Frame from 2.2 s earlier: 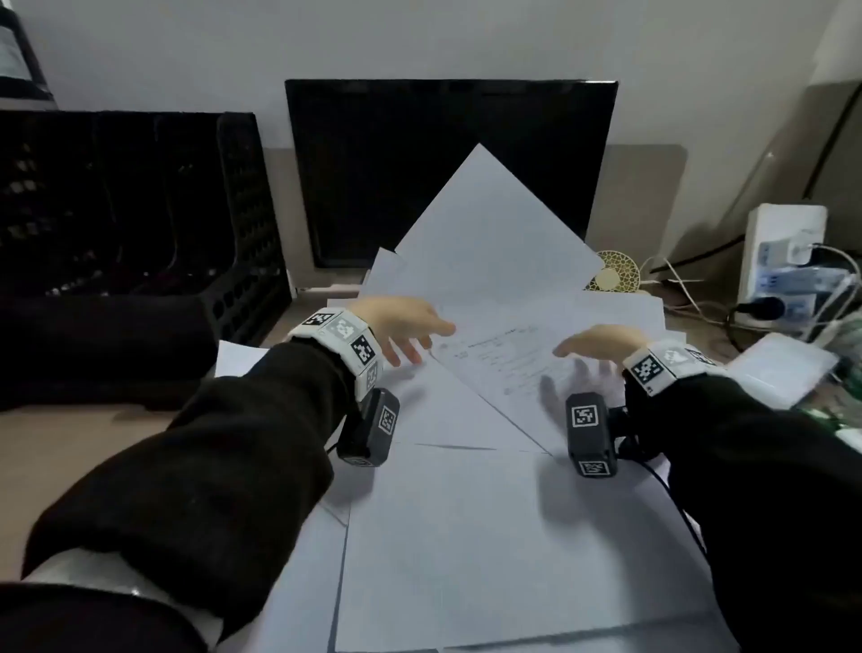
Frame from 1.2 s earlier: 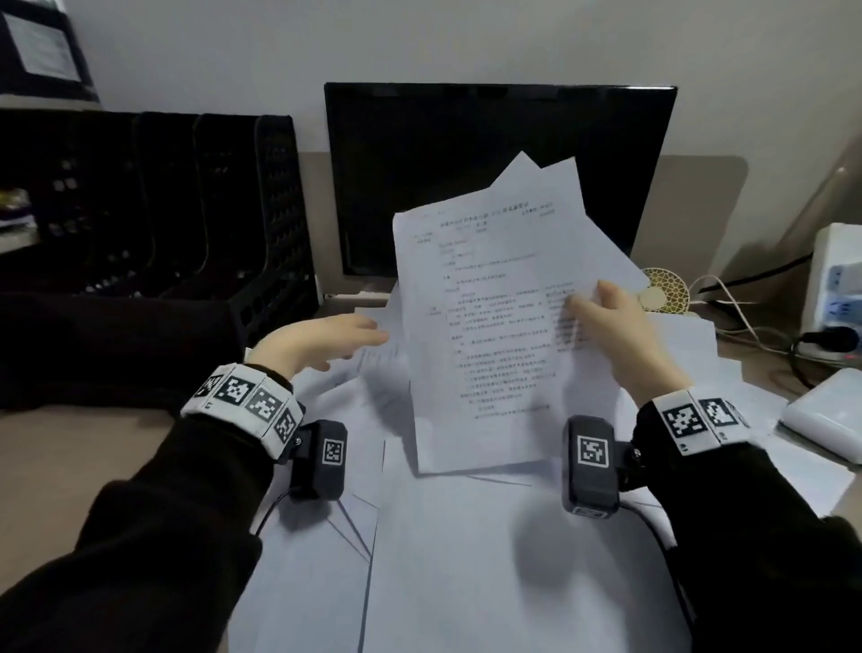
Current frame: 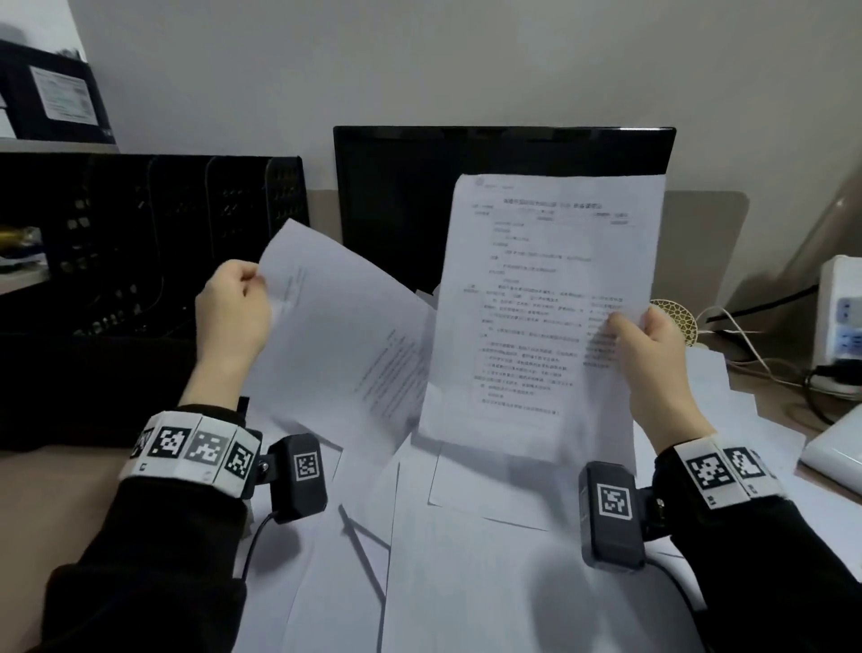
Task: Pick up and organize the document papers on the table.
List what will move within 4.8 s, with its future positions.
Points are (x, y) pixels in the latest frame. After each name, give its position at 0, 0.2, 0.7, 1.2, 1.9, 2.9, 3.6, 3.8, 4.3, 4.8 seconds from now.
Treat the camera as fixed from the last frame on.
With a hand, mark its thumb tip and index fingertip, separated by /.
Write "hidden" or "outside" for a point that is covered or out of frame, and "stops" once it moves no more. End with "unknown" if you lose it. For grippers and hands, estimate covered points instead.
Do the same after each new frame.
stack of printed text documents: (541, 316) (571, 295) (528, 274) (536, 269) (498, 282) (541, 235) (543, 263) (521, 289) (520, 286) (588, 260)
printed text sheet: (347, 337) (333, 296) (379, 252) (402, 260) (391, 222) hidden hidden hidden hidden hidden
printed sheet with heading: hidden (399, 405) (399, 405) (399, 405) (399, 405) (399, 405) (404, 394) (383, 303) (305, 269) (382, 355)
left hand: (253, 276)/(264, 269) (211, 254)/(220, 237) (320, 289)/(312, 263) (413, 309)/(419, 308) (409, 278)/(418, 283) (368, 354)/(365, 379) (368, 400)/(370, 393) (318, 291)/(327, 279) (153, 173)/(134, 177) (252, 200)/(242, 190)
right hand: (612, 314)/(627, 327) (633, 308)/(641, 312) (580, 307)/(571, 307) (592, 307)/(603, 297) (589, 286)/(565, 291) (594, 287)/(595, 264) (600, 306)/(598, 282) (588, 326)/(577, 298) (589, 312)/(572, 303) (625, 309)/(608, 289)

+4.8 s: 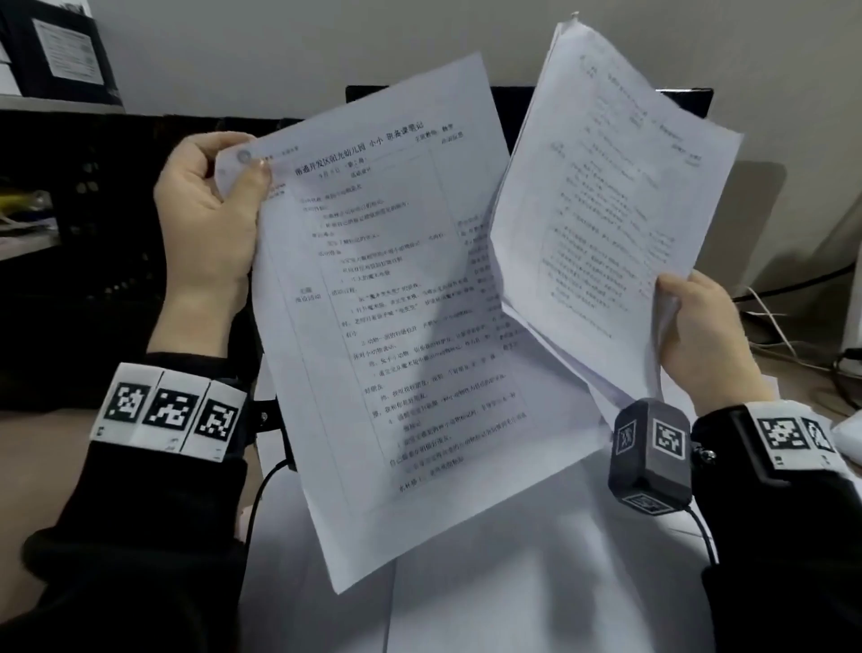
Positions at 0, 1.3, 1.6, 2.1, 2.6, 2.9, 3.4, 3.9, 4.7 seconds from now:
stack of printed text documents: (613, 229) (499, 235) (488, 261) (553, 299) (450, 309) (431, 309) (543, 236) (625, 223) (455, 257)
printed sheet with heading: (397, 316) (416, 441) (253, 208) (271, 190) (443, 308) (424, 302) hidden hidden hidden
left hand: (261, 155)/(250, 143) (375, 245)/(380, 236) (171, 178)/(170, 178) (162, 177)/(163, 173) (360, 230)/(357, 225) (348, 215)/(333, 219) (313, 229)/(323, 251) (375, 381)/(366, 376) (374, 268)/(377, 253)
right hand: (650, 283)/(633, 261) (587, 253)/(581, 258) (573, 267)/(577, 279) (617, 309)/(612, 301) (541, 298)/(516, 286) (538, 266)/(487, 282) (612, 282)/(594, 256) (670, 287)/(664, 265) (523, 298)/(518, 283)

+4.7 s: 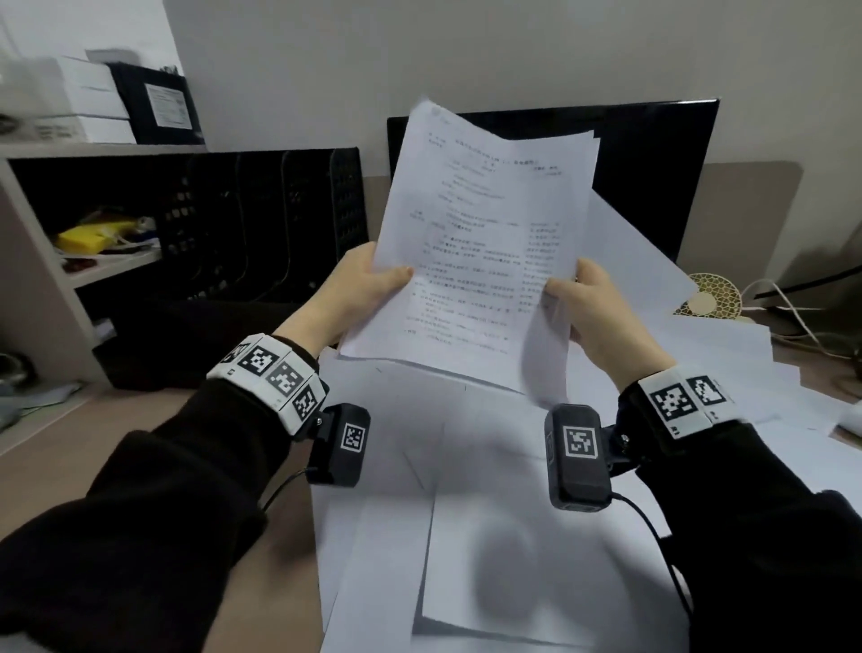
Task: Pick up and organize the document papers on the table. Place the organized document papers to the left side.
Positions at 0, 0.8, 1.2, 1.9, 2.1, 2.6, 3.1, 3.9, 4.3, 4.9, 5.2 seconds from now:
stack of printed text documents: (478, 256) (203, 445) (127, 512) (157, 454) stops
form sheet with printed table: hidden (434, 566) (405, 561) (306, 457) (232, 467) (369, 374) (504, 281) (661, 251) (591, 301) (645, 304) (638, 322)
bunch of blank white sheets: hidden hidden hidden hidden hidden hidden hidden (510, 444) (499, 444) (472, 404) (484, 399)
left hand: (414, 268)/(416, 256) (132, 454)/(138, 434) (54, 527)/(53, 523) (1, 505)/outside (88, 451)/(91, 401) (280, 316)/(275, 293) (392, 227)/(385, 230) (476, 410)/(469, 405) (481, 396)/(476, 402) (435, 359)/(435, 360) (474, 380)/(470, 367)
right hand: (539, 291)/(536, 279) (396, 552)/(452, 481) (456, 533)/(458, 519) (312, 411)/(315, 425) (275, 414)/(276, 419) (574, 223)/(465, 279) (582, 302)/(573, 292) (663, 338)/(686, 332) (619, 367)/(616, 361) (644, 378)/(639, 371) (630, 389)/(626, 387)

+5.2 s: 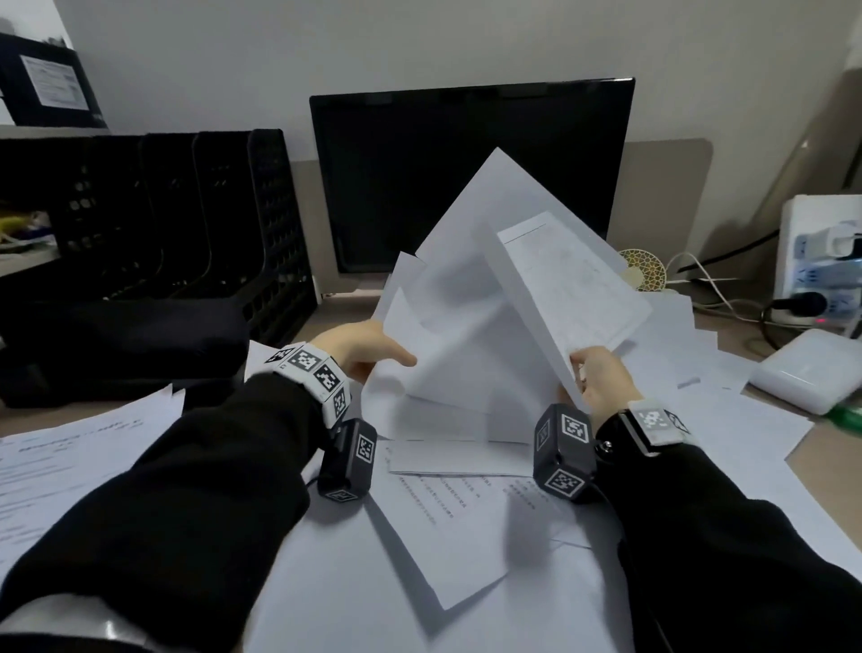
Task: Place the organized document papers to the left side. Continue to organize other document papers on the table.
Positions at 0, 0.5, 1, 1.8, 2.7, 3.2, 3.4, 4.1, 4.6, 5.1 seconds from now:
stack of printed text documents: (61, 464) (61, 464) (61, 464) (61, 464) (61, 464) (61, 464) (61, 464) outside outside outside
form sheet with printed table: (566, 296) (466, 372) (412, 354) (286, 500) stops
bunch of blank white sheets: (424, 384) (385, 393) (368, 344) (311, 183) (261, 314) (189, 355) (221, 349) (134, 470) (49, 549) (70, 544)
left hand: (412, 366)/(409, 353) (400, 380)/(383, 369) (349, 338)/(346, 344) (227, 238)/(238, 253) (170, 306)/(175, 286) (40, 301)/(69, 334) outside/(9, 442) outside outside outside
right hand: (564, 363)/(561, 361) (529, 363)/(514, 369) (486, 346)/(479, 353) (444, 259)/(431, 305) (342, 326)/(327, 326) (309, 315)/(309, 326) (313, 331)/(315, 340) (241, 414)/(248, 409) (187, 469)/(190, 466) (210, 464)/(217, 457)

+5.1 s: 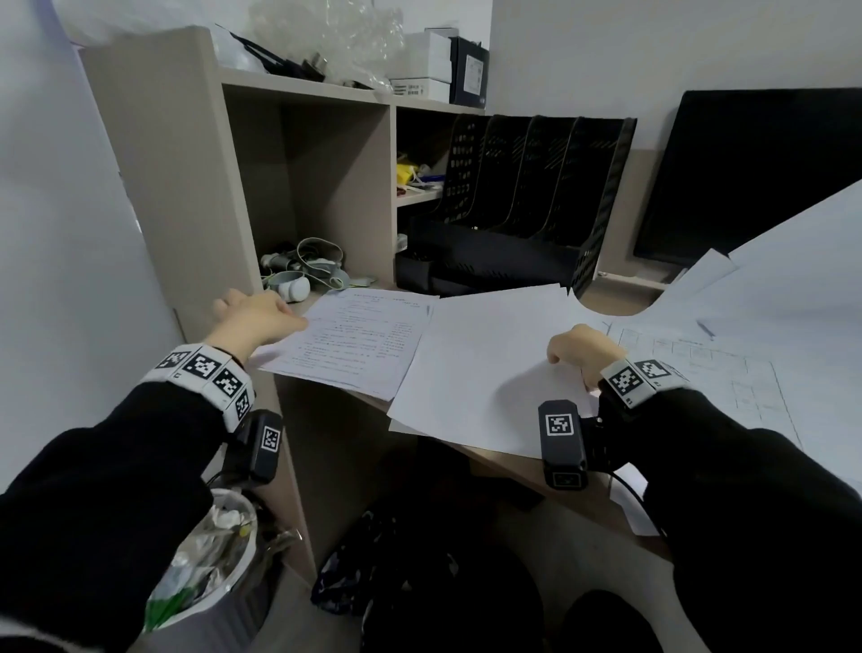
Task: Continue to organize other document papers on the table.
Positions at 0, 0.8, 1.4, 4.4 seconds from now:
form sheet with printed table: (721, 384) (721, 384) (734, 395) (767, 285)
bunch of blank white sheets: (492, 370) (494, 395) stops
left hand: (309, 322)/(289, 328) (653, 335)/(618, 320) (655, 355)/(612, 318) (494, 221)/(517, 207)
right hand: (566, 360)/(569, 358) (774, 384)/(781, 394) (807, 416)/(814, 420) (749, 348)/(747, 341)

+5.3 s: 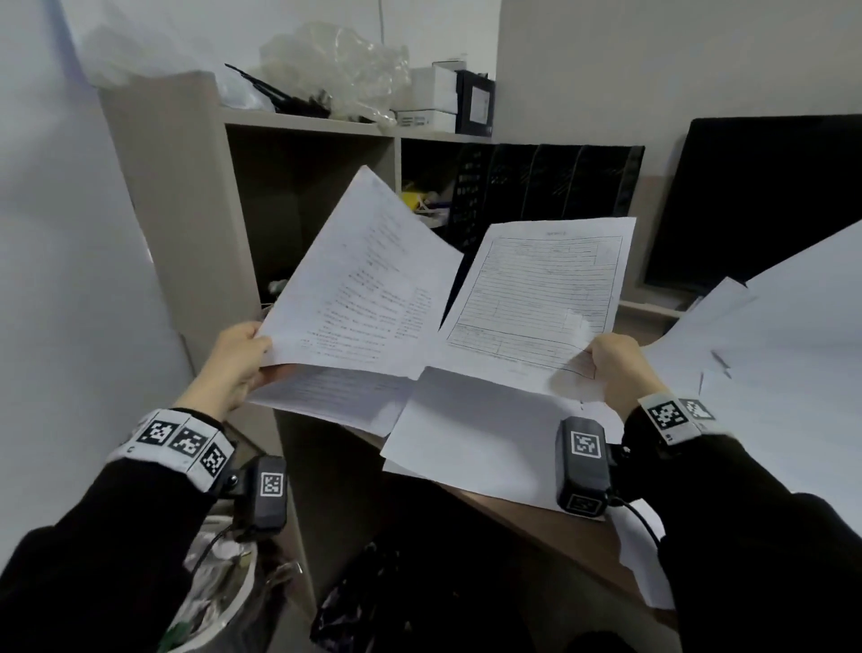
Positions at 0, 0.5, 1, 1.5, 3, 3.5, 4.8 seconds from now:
form sheet with printed table: (536, 303) (549, 310) (568, 290) (690, 288) (653, 324) (651, 374) hidden
printed text sheet: (366, 285) (345, 361) (367, 359) stops
pair of blank white sheets: hidden hidden hidden outside outside (847, 312) (529, 365)
left hand: (269, 349)/(283, 340) (245, 383)/(239, 365) (429, 297)/(410, 298) (570, 330)/(586, 325) (604, 350)/(618, 342) (726, 260)/(745, 269) (453, 286)/(442, 308)
right hand: (593, 355)/(578, 350) (595, 363)/(585, 358) (621, 351)/(615, 343) (751, 356)/(756, 354) outside outside (635, 349)/(624, 361)

